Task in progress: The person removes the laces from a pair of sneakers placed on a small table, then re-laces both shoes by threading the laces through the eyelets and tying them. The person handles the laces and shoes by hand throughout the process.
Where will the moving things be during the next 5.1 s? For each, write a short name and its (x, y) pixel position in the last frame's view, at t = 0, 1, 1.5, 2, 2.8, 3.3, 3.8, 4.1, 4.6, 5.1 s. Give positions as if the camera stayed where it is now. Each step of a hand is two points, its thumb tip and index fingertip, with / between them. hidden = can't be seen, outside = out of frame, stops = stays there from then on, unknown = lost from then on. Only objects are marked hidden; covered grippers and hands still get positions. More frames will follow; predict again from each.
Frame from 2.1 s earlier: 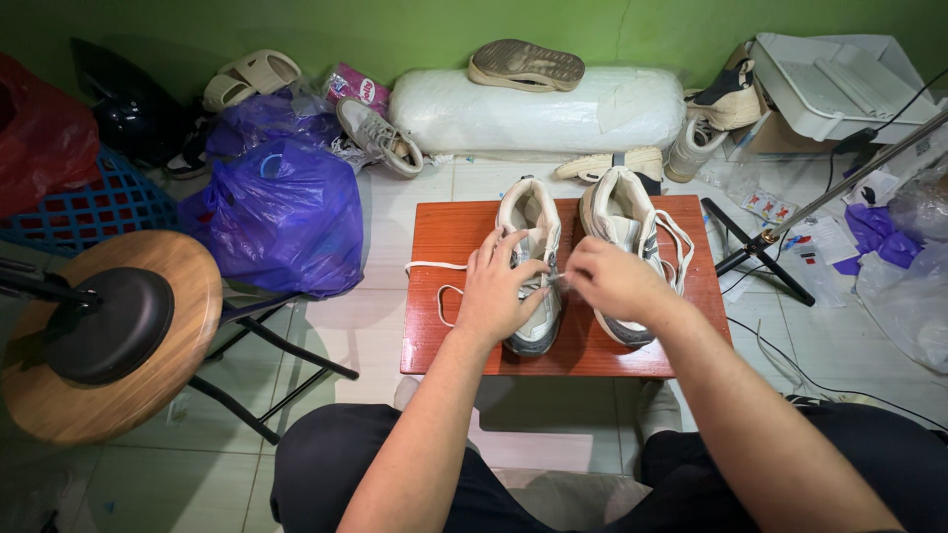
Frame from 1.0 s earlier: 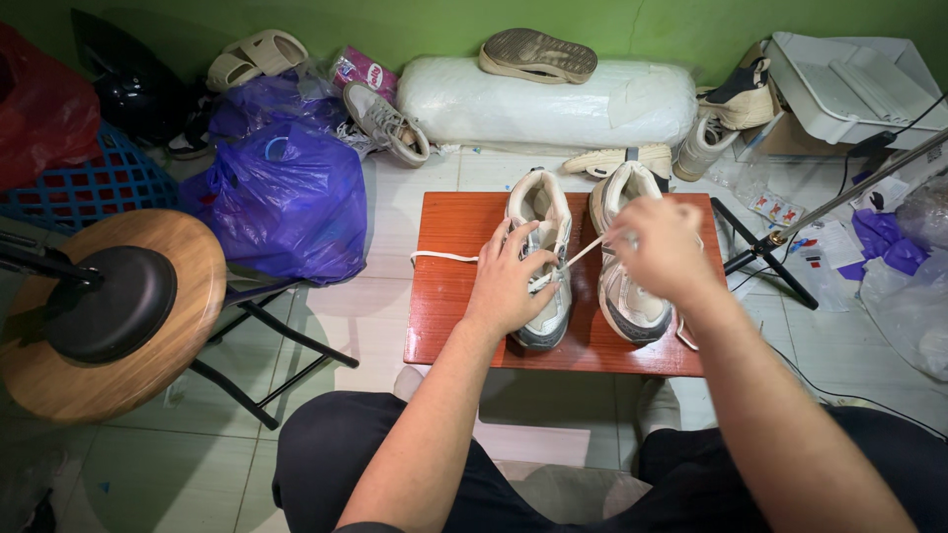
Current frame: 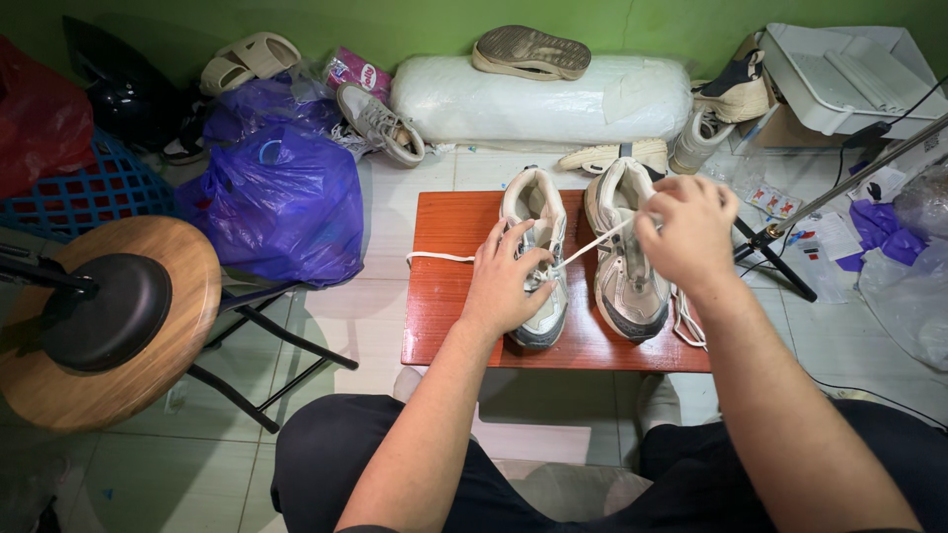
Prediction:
white shoelace: (560, 266) (558, 269) (552, 270) (551, 287) (558, 279) (549, 278) (547, 271) (539, 278) stops
left hand: (552, 286)/(548, 264) (553, 288)/(549, 261) (568, 289)/(563, 246) (609, 338)/(602, 331) (574, 311)/(577, 276) (548, 259)/(555, 262) (525, 238)/(534, 249) (517, 263)/(517, 248) (522, 273)/(516, 259) (522, 274)/(515, 261)
right hand: (640, 221)/(643, 219) (594, 249)/(600, 239) (572, 272)/(570, 242) (656, 249)/(631, 232) (575, 251)/(565, 242) (556, 276)/(557, 260) (556, 261)/(549, 244) (547, 266)/(547, 258) (548, 288)/(546, 282) (552, 285)/(554, 282)

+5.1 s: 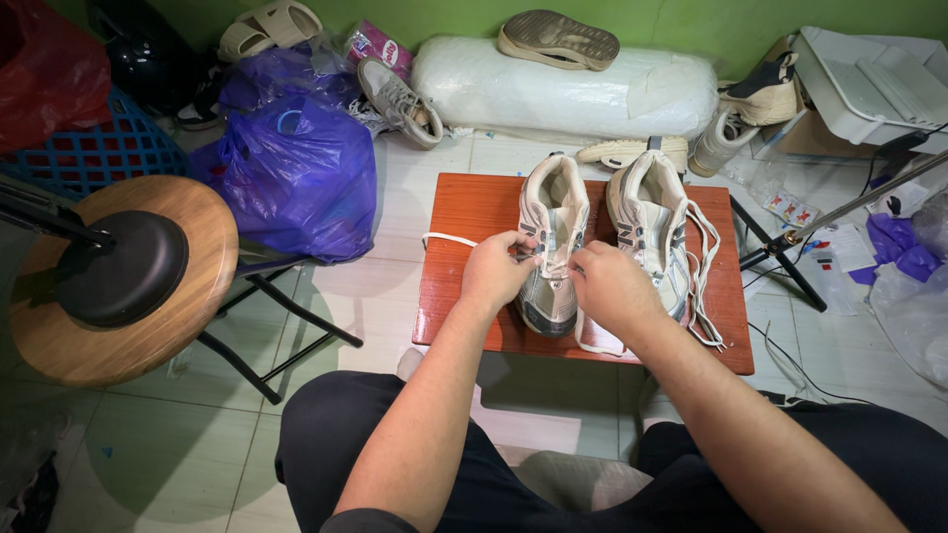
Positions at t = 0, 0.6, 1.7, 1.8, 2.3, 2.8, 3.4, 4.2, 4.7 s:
white shoelace: (558, 269) (551, 270) (540, 254) (540, 256) (532, 250) (528, 232) (528, 228) (534, 234) (519, 226)
left hand: (541, 262)/(534, 248) (543, 266)/(537, 251) (535, 243)/(535, 245) (535, 244)/(534, 246) (525, 228)/(521, 229) (519, 190)/(519, 183) (520, 196)/(520, 190) (542, 235)/(535, 221) (503, 189)/(505, 184)
right hand: (571, 274)/(573, 272) (553, 266)/(557, 262) (545, 252)/(555, 249) (544, 252)/(557, 247) (532, 258)/(543, 240) (534, 231)/(532, 224) (524, 215)/(521, 185) (523, 196)/(518, 189) (556, 229)/(533, 222)

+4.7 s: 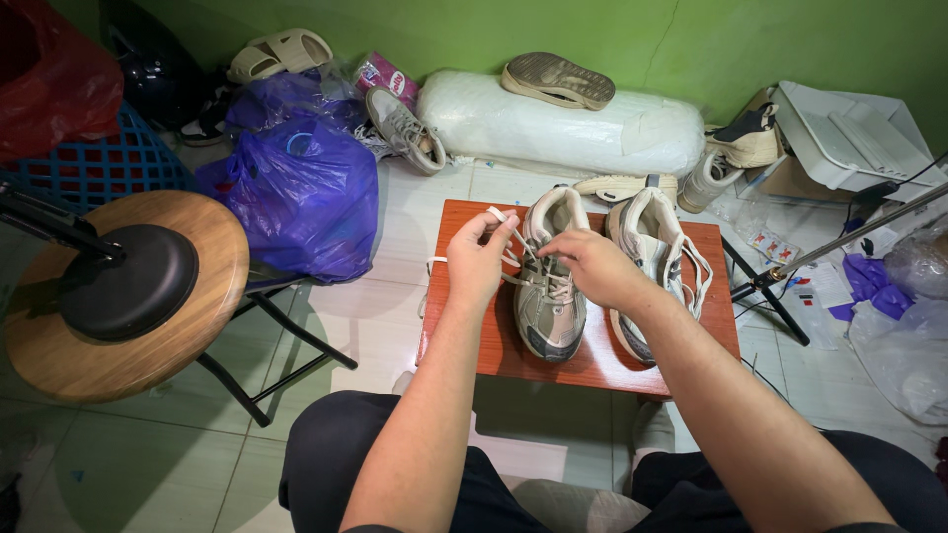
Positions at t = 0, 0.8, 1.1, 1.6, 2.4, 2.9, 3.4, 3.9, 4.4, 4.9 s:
white and grey sneaker: (552, 277) (580, 285) (580, 285) (580, 285) (578, 285) (574, 290) (581, 314) stops
white shoelace: (527, 258) (537, 289) (569, 311) (557, 303) (574, 309) (572, 308) (596, 323) (583, 326) (586, 333) (583, 334)
left hand: (514, 221)/(515, 217) (539, 341)/(531, 331) (581, 313)/(588, 303) (489, 249)/(496, 238) (554, 346)/(548, 317) (567, 325)/(561, 306) (579, 351)/(573, 344) (591, 335)/(592, 314) stops
right hand: (563, 262)/(541, 254) (622, 328)/(610, 319) (570, 390)/(562, 345) (617, 365)/(609, 365) (660, 288)/(637, 278) (624, 323)/(617, 282) (619, 318)/(616, 284) (601, 324)/(596, 322) (595, 338)/(601, 336) (594, 332)/(598, 335)

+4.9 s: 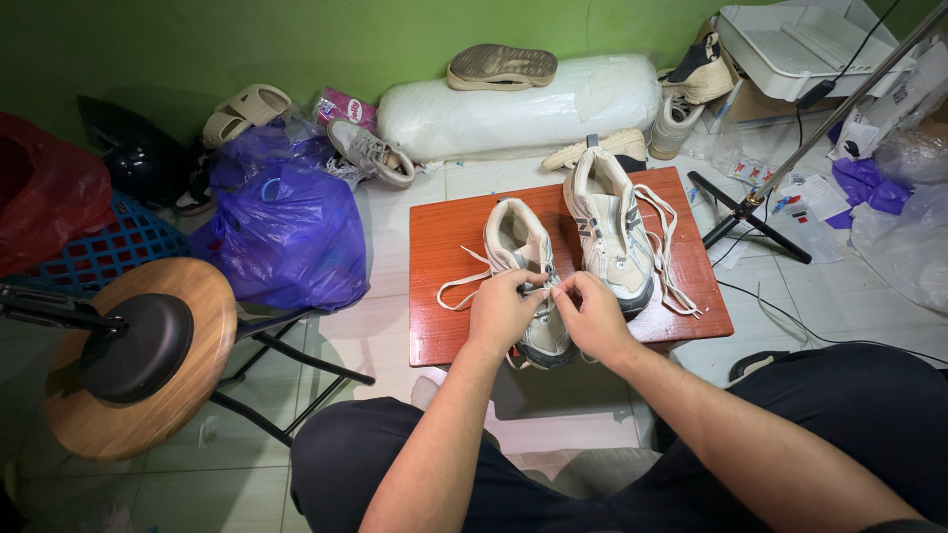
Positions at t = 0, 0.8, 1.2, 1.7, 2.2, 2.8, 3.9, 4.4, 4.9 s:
white shoelace: (545, 296) (544, 294) (544, 291) (542, 290) (537, 293) (537, 284) (531, 284) (530, 289) (540, 282)
left hand: (547, 296)/(545, 278) (546, 294)/(544, 276) (546, 290)/(544, 274) (543, 277)/(540, 272) (531, 247)/(527, 243) (492, 230)/(492, 229) (511, 227)/(510, 222) (528, 249)/(527, 246) (533, 324)/(528, 289)
right hand: (555, 292)/(560, 294) (555, 294)/(560, 300) (554, 284)/(556, 287) (552, 284)/(556, 282) (546, 286)/(548, 268) (572, 322)/(578, 318) (539, 279)/(538, 263) (537, 291)/(530, 261) (557, 232)/(558, 232)

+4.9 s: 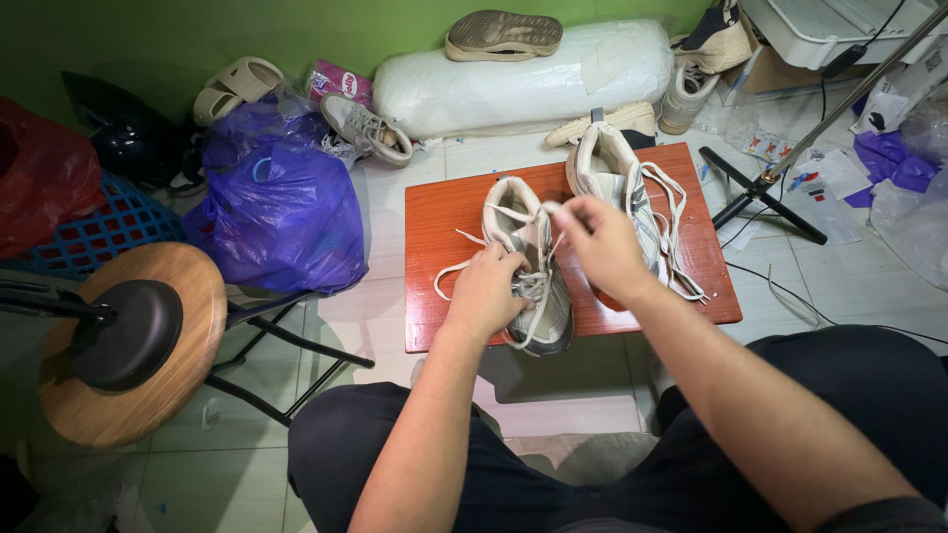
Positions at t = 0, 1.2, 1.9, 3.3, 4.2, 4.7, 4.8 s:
white shoelace: (539, 266) (551, 259) (542, 258) (533, 282) (534, 273) (521, 279) (521, 278)
left hand: (531, 310)/(526, 274) (533, 337)/(528, 277) (524, 230)/(545, 242) (605, 306)/(606, 292) (521, 235)/(522, 227) (501, 259)/(509, 246) (504, 263)/(509, 251)
right hand: (558, 215)/(558, 215) (616, 194)/(621, 197) (577, 225)/(567, 227) (639, 159)/(616, 195) (543, 250)/(538, 248) (526, 270)/(526, 265) (525, 269)/(523, 263)

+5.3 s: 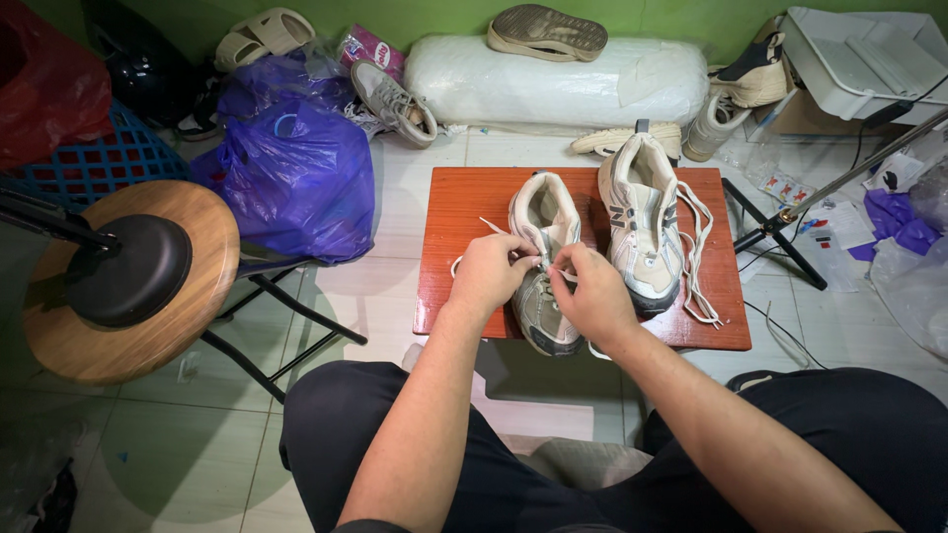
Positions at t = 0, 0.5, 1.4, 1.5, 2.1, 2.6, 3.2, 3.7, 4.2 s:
white shoelace: (547, 277) (543, 275) (540, 265) (537, 264) (544, 268) (513, 238) (509, 222) (523, 237) (521, 260)
left hand: (536, 261)/(533, 252) (534, 258)/(531, 253) (527, 232)/(526, 229) (523, 213)/(519, 209) (537, 233)/(537, 230) (482, 185)/(488, 173) (499, 201)/(500, 192) (500, 219)/(495, 206) (521, 299)/(518, 296)
right hand: (550, 273)/(561, 260) (544, 267)/(562, 268) (541, 254)/(546, 238) (539, 244)/(537, 227) (518, 190)/(515, 192) (520, 237)/(516, 227) (511, 209)/(503, 187) (526, 225)/(524, 213) (580, 245)/(578, 237)

